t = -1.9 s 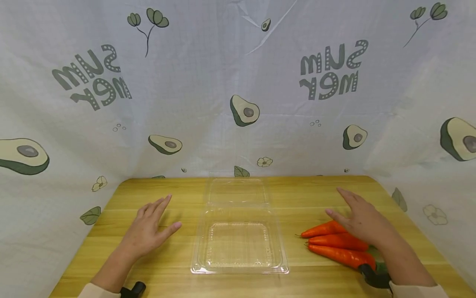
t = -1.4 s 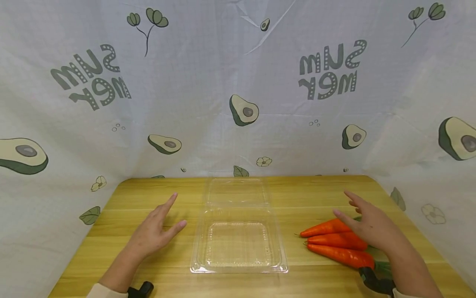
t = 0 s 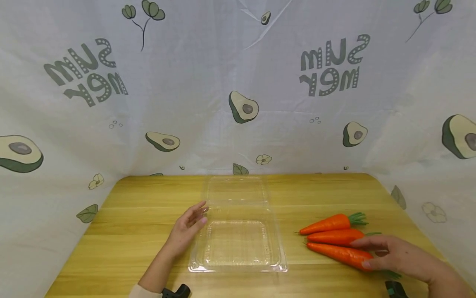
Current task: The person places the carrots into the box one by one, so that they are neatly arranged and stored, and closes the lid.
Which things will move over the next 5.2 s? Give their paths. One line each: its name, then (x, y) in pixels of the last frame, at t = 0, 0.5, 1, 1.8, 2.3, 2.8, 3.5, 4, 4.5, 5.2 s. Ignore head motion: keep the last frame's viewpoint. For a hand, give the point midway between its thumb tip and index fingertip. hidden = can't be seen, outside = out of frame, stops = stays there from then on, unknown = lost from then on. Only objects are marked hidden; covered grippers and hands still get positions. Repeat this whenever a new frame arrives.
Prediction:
orange carrot with green top: (345, 256) (346, 256) (344, 259) (335, 227) (310, 221) (275, 226) (240, 244) (235, 252) (238, 257) (240, 256)
right hand: (367, 254) (365, 258) (362, 261) (354, 232) (331, 228) (295, 231) (256, 246) (251, 254) (254, 258) (255, 251)

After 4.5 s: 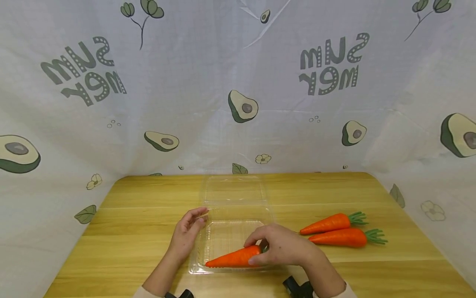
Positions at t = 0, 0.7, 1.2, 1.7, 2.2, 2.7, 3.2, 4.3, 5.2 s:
orange carrot with green top: (342, 238) (342, 238) (342, 238) (342, 238) (342, 238) (345, 239) (343, 240) (325, 225) (311, 211)
right hand: (255, 260) (256, 252) (270, 238) (320, 220) (358, 225) (362, 233) (361, 239) (345, 225) (336, 214)

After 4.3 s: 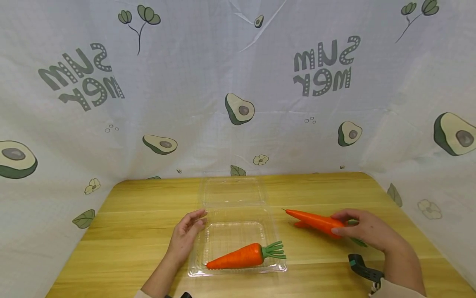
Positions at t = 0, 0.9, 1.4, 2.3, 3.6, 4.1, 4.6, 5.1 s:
orange carrot with green top: (321, 223) (307, 210) (284, 213) (246, 235) (236, 240) stops
right hand: (342, 224) (333, 213) (310, 214) (268, 234) (262, 227) (262, 220) (293, 207) (334, 206)

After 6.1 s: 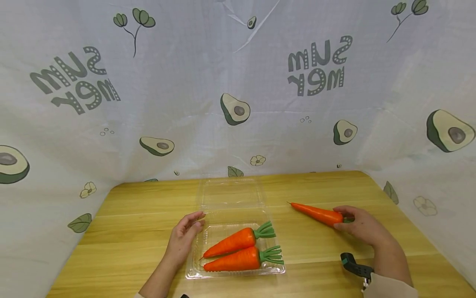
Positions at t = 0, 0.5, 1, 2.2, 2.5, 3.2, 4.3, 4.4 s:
orange carrot with green top: (321, 214) (316, 206) (300, 198) (243, 220) (237, 221) stops
right hand: (343, 217) (339, 210) (327, 202) (266, 216) (261, 217) (263, 208) (276, 201) (278, 199)

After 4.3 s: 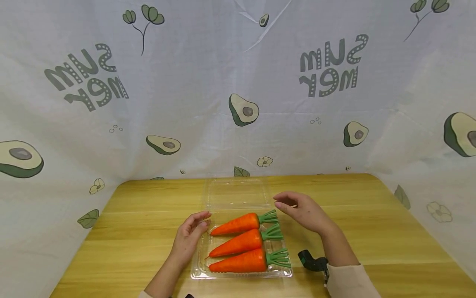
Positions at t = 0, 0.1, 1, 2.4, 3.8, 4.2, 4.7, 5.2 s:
clear plastic box with hinged lid: (240, 238) (240, 238) (240, 237) (240, 232) (242, 229) (242, 232) (242, 234) (240, 216)
left hand: (216, 220) (215, 220) (210, 201) (213, 201) (206, 197) (210, 206) (211, 214) (208, 203)
right hand: (283, 204) (285, 202) (280, 206) (282, 203) (288, 198) (287, 201) (289, 215) (287, 206)

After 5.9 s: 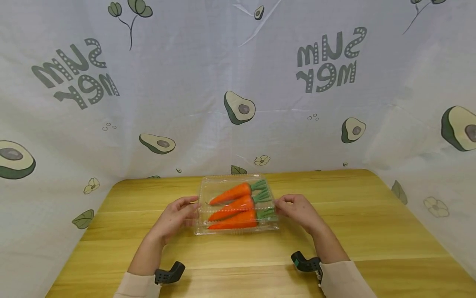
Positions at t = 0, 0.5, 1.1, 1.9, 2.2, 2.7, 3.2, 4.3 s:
clear plastic box with hinged lid: (237, 205) (236, 205) (238, 203) (239, 203) (239, 202) (239, 202) (238, 202) (238, 193)
left hand: (206, 203) (205, 212) (208, 212) stops

